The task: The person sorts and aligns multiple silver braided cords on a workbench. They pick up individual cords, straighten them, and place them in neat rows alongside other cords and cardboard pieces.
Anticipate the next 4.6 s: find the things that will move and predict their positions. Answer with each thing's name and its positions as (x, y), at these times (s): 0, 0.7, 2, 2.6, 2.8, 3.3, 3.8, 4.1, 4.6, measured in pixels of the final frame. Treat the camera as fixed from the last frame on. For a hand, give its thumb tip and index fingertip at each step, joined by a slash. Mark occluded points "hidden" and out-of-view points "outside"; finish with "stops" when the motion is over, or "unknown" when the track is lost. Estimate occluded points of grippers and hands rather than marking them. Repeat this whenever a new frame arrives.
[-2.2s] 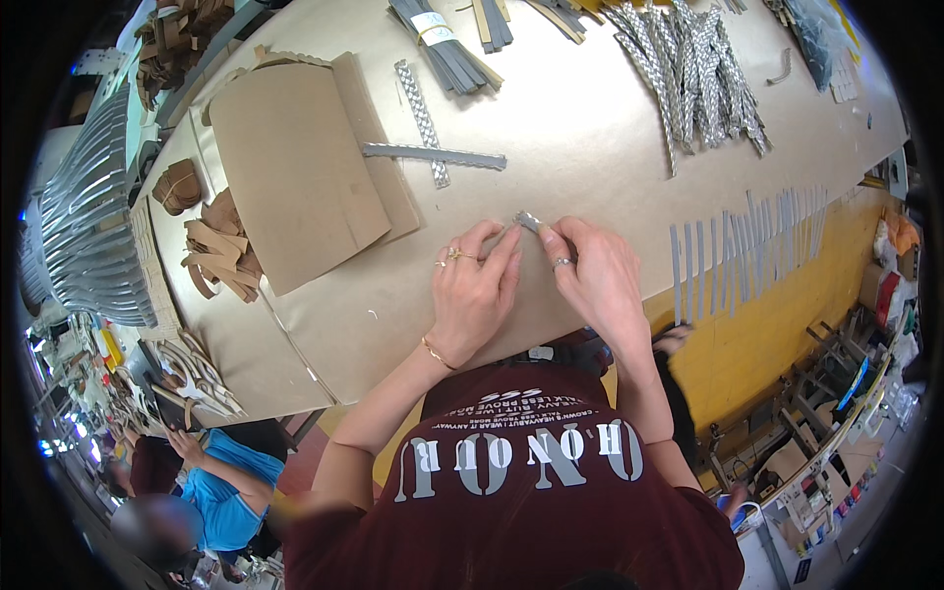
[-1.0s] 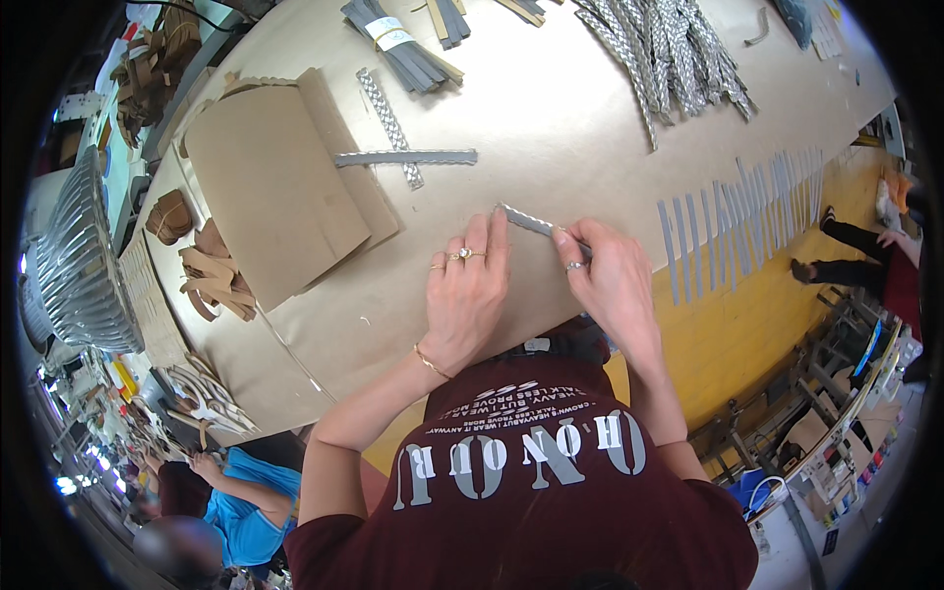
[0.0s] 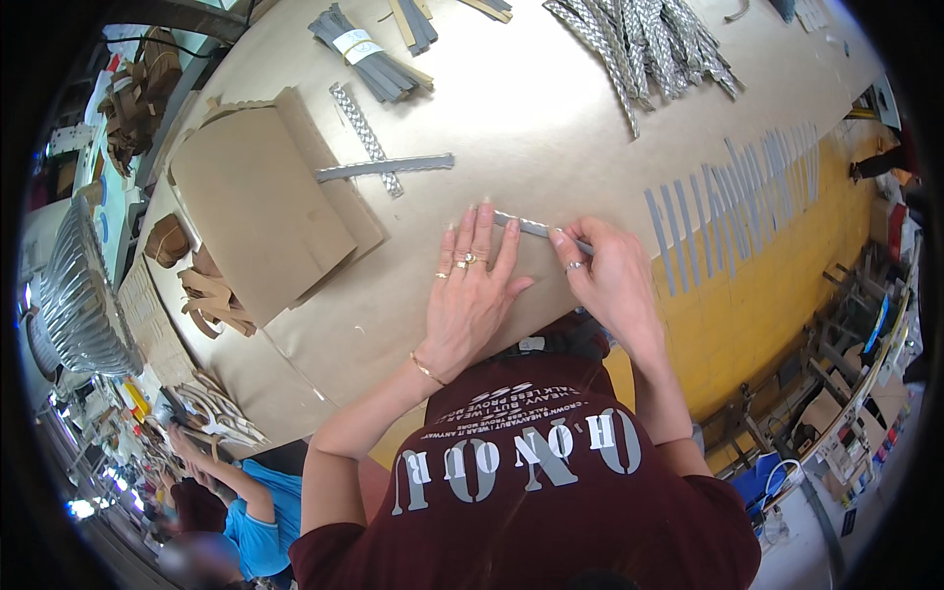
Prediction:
silver braided cord: (537, 226) (531, 225) (534, 225) (533, 227) (532, 226) (444, 188) (380, 151) stops
flat gray strip: (537, 230) (531, 229) (534, 230) (533, 230) (531, 229) (444, 190) (380, 151) stops
silver braided cord: (615, 74) (615, 74) (615, 74) (615, 74) (615, 74) (603, 59) (563, 224) (561, 226) (547, 239)
flat gray strip: (659, 242) (659, 242) (659, 242) (659, 242) (659, 242) (659, 242) (659, 242) (657, 233) (573, 326)
left hand: (526, 281)/(512, 218) (523, 277)/(533, 227) (562, 297)/(570, 242) (565, 296)/(576, 243) (556, 288)/(565, 238) (412, 206)/(405, 183) (543, 265)/(544, 206) (544, 272)/(541, 210) (545, 310)/(549, 274)
right hand: (560, 233)/(573, 239) (583, 244)/(593, 253) (597, 248)/(605, 254) (616, 275)/(596, 242) (615, 276)/(594, 242) (626, 121)/(636, 110) (620, 246)/(621, 246) (665, 254)/(677, 262) (602, 347)/(616, 342)

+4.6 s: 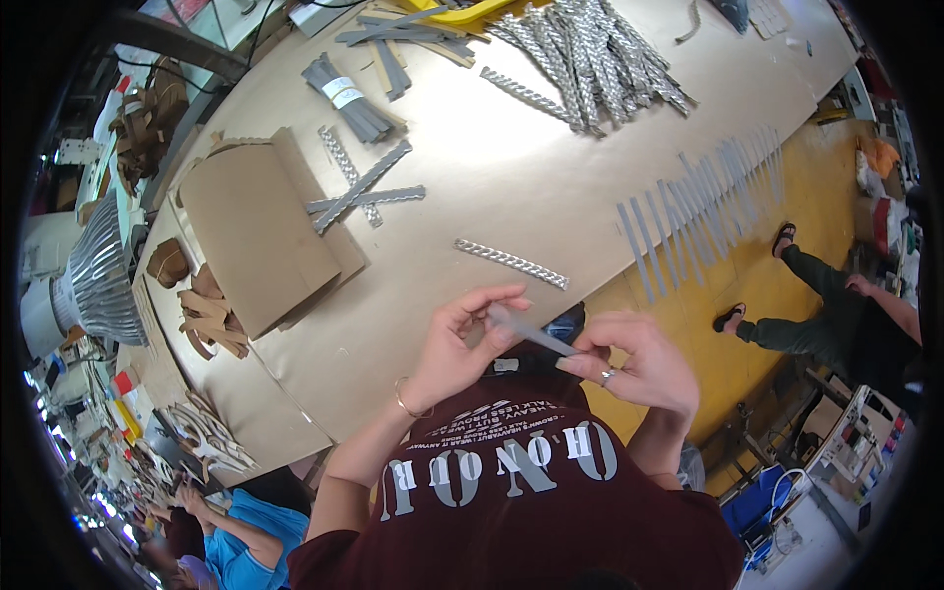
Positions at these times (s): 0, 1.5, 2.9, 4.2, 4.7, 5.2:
silver braided cord: (512, 261) (484, 245) (505, 254) stops
flat gray strip: (534, 333) (457, 249) (485, 252) (511, 258) stops
left hand: (512, 326)/(516, 294) (456, 275)/(460, 248) (454, 287)/(461, 245) (494, 307)/(491, 254) (507, 312)/(511, 260) unknown
right hand: (567, 356)/(583, 353) (494, 250)/(505, 254) (515, 260)/(530, 271) (554, 280)/(564, 293) (553, 279)/(564, 292) (556, 283)/(566, 302)

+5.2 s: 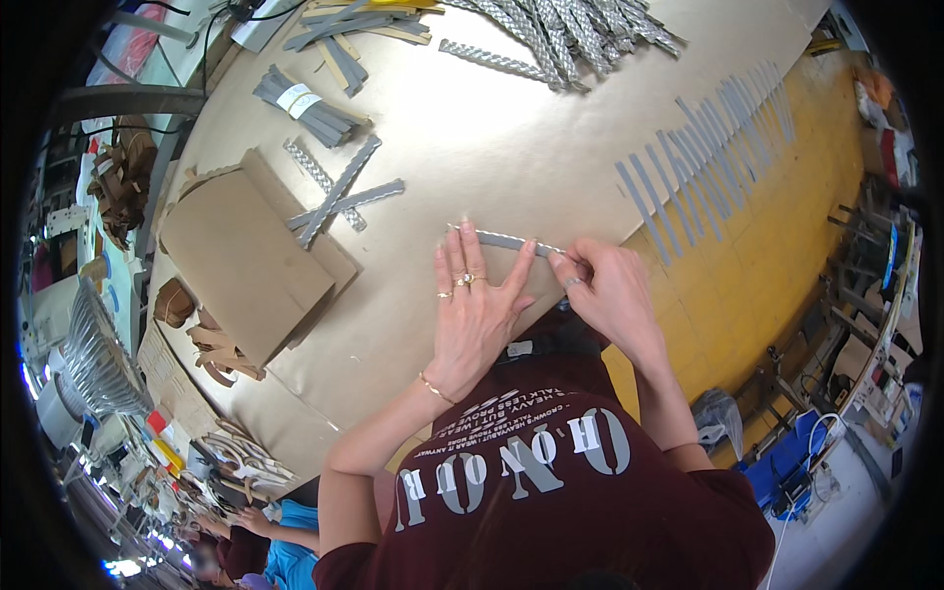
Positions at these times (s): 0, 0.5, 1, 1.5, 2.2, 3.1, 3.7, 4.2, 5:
silver braided cord: (509, 237) (507, 239) (509, 239) (509, 240) (509, 242) (503, 234) (456, 233) (326, 182) (326, 182)
flat gray strip: (509, 243) (507, 244) (509, 244) (509, 245) (509, 245) (503, 239) (457, 235) hidden hidden
silver braided cord: (493, 60) (493, 60) (493, 60) (493, 60) (493, 60) (493, 60) (493, 60) (497, 64) (515, 216)
flat gray strip: (643, 215) (643, 215) (643, 215) (643, 215) (643, 215) (643, 215) (643, 215) (637, 198) (573, 237)
right hand: (561, 258)/(574, 275) (567, 258)/(576, 274) (578, 262)/(582, 268) (576, 264)/(580, 268) (571, 267)/(577, 272) (585, 295)/(568, 250) (630, 225)/(634, 210) (645, 213)/(655, 226) (598, 249)/(606, 258)

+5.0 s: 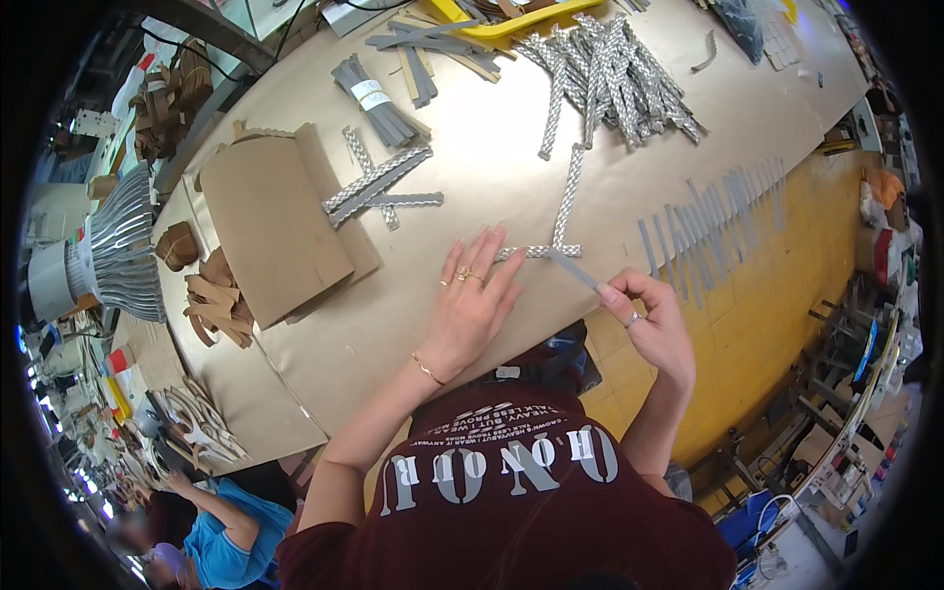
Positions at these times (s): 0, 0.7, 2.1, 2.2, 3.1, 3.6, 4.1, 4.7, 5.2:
silver braided cord: (531, 252) (525, 258) (512, 288) (508, 289) (479, 285) (487, 284) (513, 286) (505, 284) (504, 286)
flat gray strip: (583, 276) (535, 322) (533, 286) (525, 290) (453, 291) (487, 293) stops
left hand: (511, 285)/(518, 249) (506, 322)/(508, 321) (493, 325)/(497, 292) (493, 319)/(494, 287) (475, 325)/(467, 295) (474, 326)/(472, 289) (470, 328)/(470, 290) (479, 338)/(486, 293) (483, 337)/(488, 292)
right hand: (599, 293)/(603, 304) (555, 336)/(567, 333) (564, 286)/(563, 282) (553, 289)/(557, 285) (491, 288)/(500, 287) (495, 286)/(511, 287) (518, 291)/(531, 293) stops

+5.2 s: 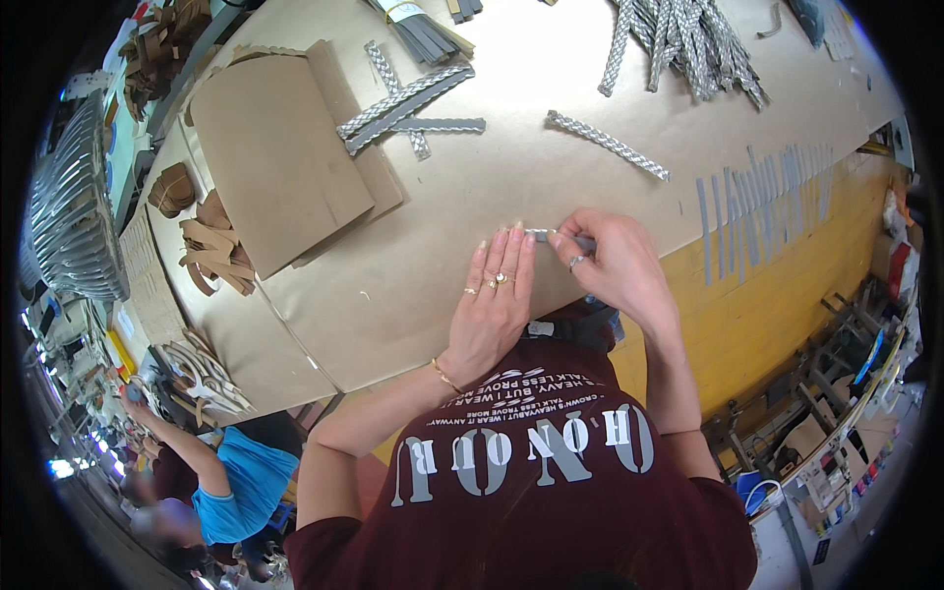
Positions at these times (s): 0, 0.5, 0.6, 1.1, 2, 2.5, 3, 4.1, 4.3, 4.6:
silver braided cord: (543, 232) (543, 230) (544, 229) (558, 231) (563, 232) (557, 234) (559, 232) (557, 229) (557, 230) (548, 233)
flat gray strip: (543, 237) (543, 235) (544, 235) (557, 237) (562, 237) (556, 238) stops
left hand: (514, 285)/(525, 236) (517, 282)/(525, 233) (519, 278)/(527, 233) (518, 278)/(534, 235) (539, 281)/(555, 233) (543, 281)/(568, 236) (560, 273)/(591, 234) (509, 241)/(511, 215) (512, 230)/(509, 219) (539, 175)/(531, 142)
right hand: (563, 239)/(571, 242) (560, 235)/(573, 237) (567, 233)/(581, 236) (588, 240)/(601, 247) (620, 245)/(626, 252) (618, 244)/(626, 249) (621, 245)/(625, 247) (622, 255)/(624, 226) (599, 250)/(610, 231) (557, 293)/(556, 291)

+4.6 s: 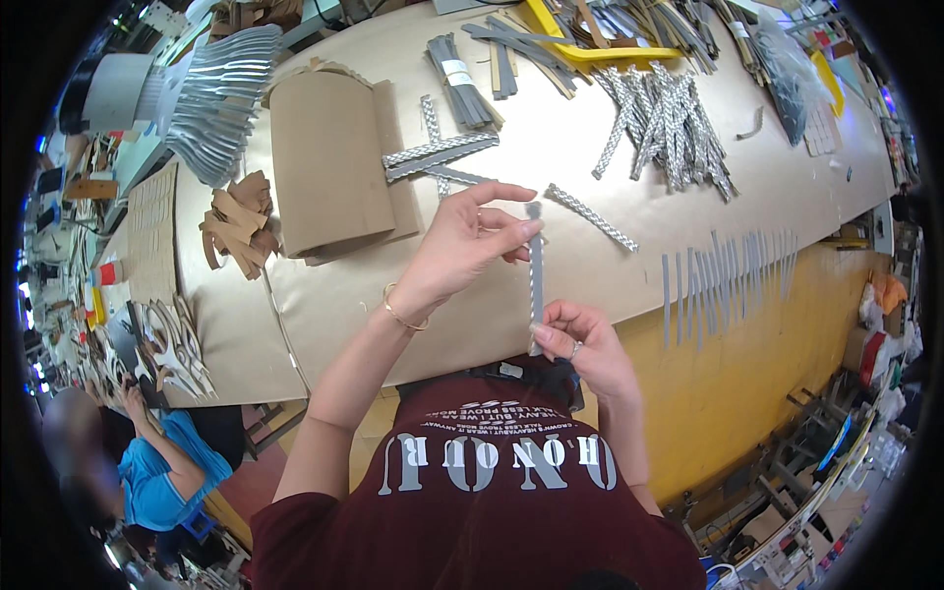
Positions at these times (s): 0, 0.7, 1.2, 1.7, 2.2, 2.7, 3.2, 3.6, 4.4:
silver braided cord: (534, 277) (532, 280) (422, 156) stops
flat gray strip: (537, 277) (535, 281) (422, 156) stops
silver braided cord: (593, 217) (593, 217) (588, 218) (546, 286) (544, 284) (556, 283) (556, 283) (556, 283) (517, 269)
flat gray strip: (690, 292) (690, 292) (690, 292) (690, 292) (687, 290) (687, 282) (566, 310) (531, 304) (512, 267)
left hand: (535, 227)/(533, 203) (544, 239)/(553, 215) (495, 211)/(502, 183) (543, 338)/(565, 290) (542, 335)/(564, 295) (541, 317)/(553, 294) (525, 286)/(529, 280) (518, 307)/(523, 301) (497, 298)/(501, 269)
right hand: (533, 329)/(532, 330) (503, 328)/(506, 326) (606, 237)/(617, 224) (628, 302)/(635, 301) (692, 305)/(690, 315) (679, 313)/(673, 314) (602, 338)/(607, 328) (535, 317)/(546, 309) (531, 272)/(535, 278)

